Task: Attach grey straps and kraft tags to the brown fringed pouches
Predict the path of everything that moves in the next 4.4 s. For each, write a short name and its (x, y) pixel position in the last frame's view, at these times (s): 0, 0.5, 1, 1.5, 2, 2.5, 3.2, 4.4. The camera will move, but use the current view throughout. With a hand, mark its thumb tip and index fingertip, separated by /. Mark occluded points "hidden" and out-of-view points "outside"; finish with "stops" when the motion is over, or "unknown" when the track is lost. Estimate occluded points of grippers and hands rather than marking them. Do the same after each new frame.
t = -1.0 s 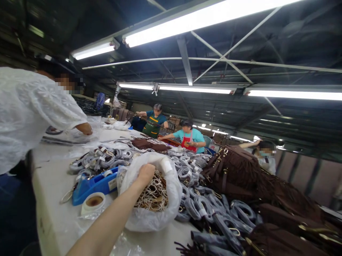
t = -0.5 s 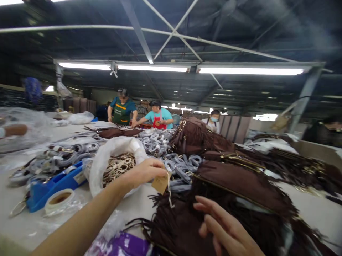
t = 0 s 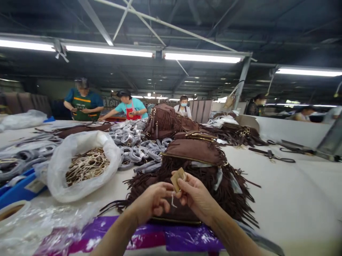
kraft paper tag with white string: (178, 178) hidden hidden hidden hidden (237, 243) (237, 253) (225, 242)
brown fringed pouch: (155, 191) (155, 191) (155, 191) (150, 203) (150, 202) (150, 203) (148, 204) (147, 205)
left hand: (171, 189)/(174, 190) (194, 243)/(190, 250) outside (205, 216)/(211, 217) (208, 202)/(206, 195) (211, 198)/(205, 201) (205, 193)/(204, 196) (200, 197)/(201, 183)
right hand: (177, 180)/(174, 179) (232, 236)/(222, 241) outside (233, 229)/(232, 242) (216, 213)/(212, 221) (213, 199)/(209, 205) (206, 205)/(203, 212) (205, 208)/(200, 210)

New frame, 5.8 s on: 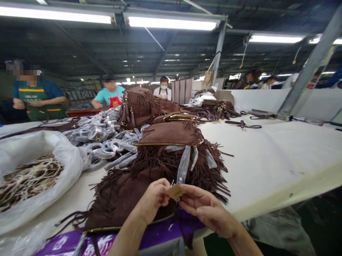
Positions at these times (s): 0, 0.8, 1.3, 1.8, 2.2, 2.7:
kraft paper tag with white string: (174, 192) (173, 200) (144, 199) hidden hidden hidden
brown fringed pouch: (126, 203) (123, 204) (142, 203) (142, 201) (134, 198) (132, 192)
left hand: (170, 192)/(168, 192) (171, 197)/(179, 193) (141, 198)/(148, 195) (115, 227)/(122, 219) (120, 212)/(127, 214) (141, 209)/(155, 202)
right hand: (192, 212)/(180, 191) (179, 198)/(175, 205) (177, 197)/(175, 209) (167, 221)/(160, 212) (154, 197)/(154, 203) (152, 206)/(149, 213)

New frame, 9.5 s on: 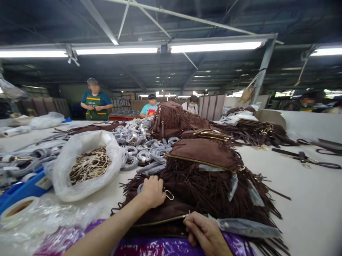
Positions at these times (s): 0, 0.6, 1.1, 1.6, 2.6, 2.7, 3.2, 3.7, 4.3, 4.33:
brown fringed pouch: (166, 212) (146, 207) (144, 208) (146, 210) (148, 211) (146, 212) (148, 206) stops
coiled grey strap with gold clasp: (147, 190) (158, 188) (159, 190) (163, 193) (165, 195) (165, 195) (166, 193) stops
left hand: (164, 193)/(162, 187) (177, 189)/(178, 193) (181, 195)/(182, 202) (183, 196)/(185, 204) (185, 205)/(186, 213) (185, 205)/(186, 212) (186, 202)/(186, 208) stops
right hand: (185, 219)/(188, 235) (182, 214)/(185, 225) (180, 211)/(184, 221) (182, 217)/(182, 211) (199, 234)/(191, 228) (198, 228)/(188, 221) (193, 227)/(190, 224) (206, 228)/(201, 224) (202, 226)/(194, 224) (201, 226)/(194, 225)

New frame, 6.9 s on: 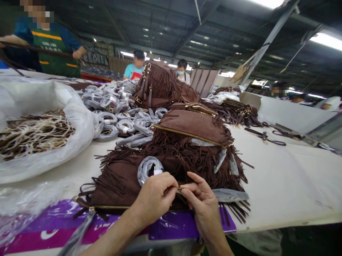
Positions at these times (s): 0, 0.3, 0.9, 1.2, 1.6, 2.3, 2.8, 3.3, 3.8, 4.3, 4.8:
brown fringed pouch: (128, 186) (128, 187) (129, 186) (128, 186) (128, 187) (130, 188) (130, 185) (149, 184) (150, 182) (141, 178) (135, 186)
coiled grey strap with gold clasp: (150, 171) (150, 172) (150, 171) (150, 171) (150, 171) (151, 172) (151, 171) (171, 164) hidden hidden hidden
left hand: (172, 188)/(177, 196) (174, 189)/(177, 197) (172, 189)/(177, 198) (172, 189)/(177, 198) (173, 191)/(177, 200) (176, 195)/(176, 203) (157, 201)/(164, 198) (141, 182)/(136, 188) (137, 177)/(141, 181) (78, 195)/(92, 194) unknown
right hand: (183, 189)/(188, 175) (181, 190)/(186, 178) (182, 191)/(185, 182) (182, 192)/(186, 180) (183, 193)/(185, 183) (181, 196)/(185, 201) (171, 172)/(170, 180) (172, 178)/(174, 172) (143, 194)/(133, 183) (100, 215)/(100, 204) (161, 223)/(167, 190)

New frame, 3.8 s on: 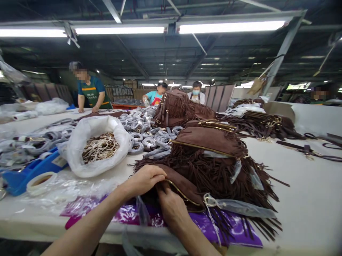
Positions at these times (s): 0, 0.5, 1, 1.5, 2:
brown fringed pouch: (171, 183) (164, 181) (161, 184) (292, 173) outside
left hand: (162, 176)/(164, 180) (123, 188)/(131, 190) unknown
right hand: (167, 195)/(159, 186) (137, 204)/(137, 196) (182, 215)/(185, 189) outside/(321, 153) (295, 187)/(286, 183)

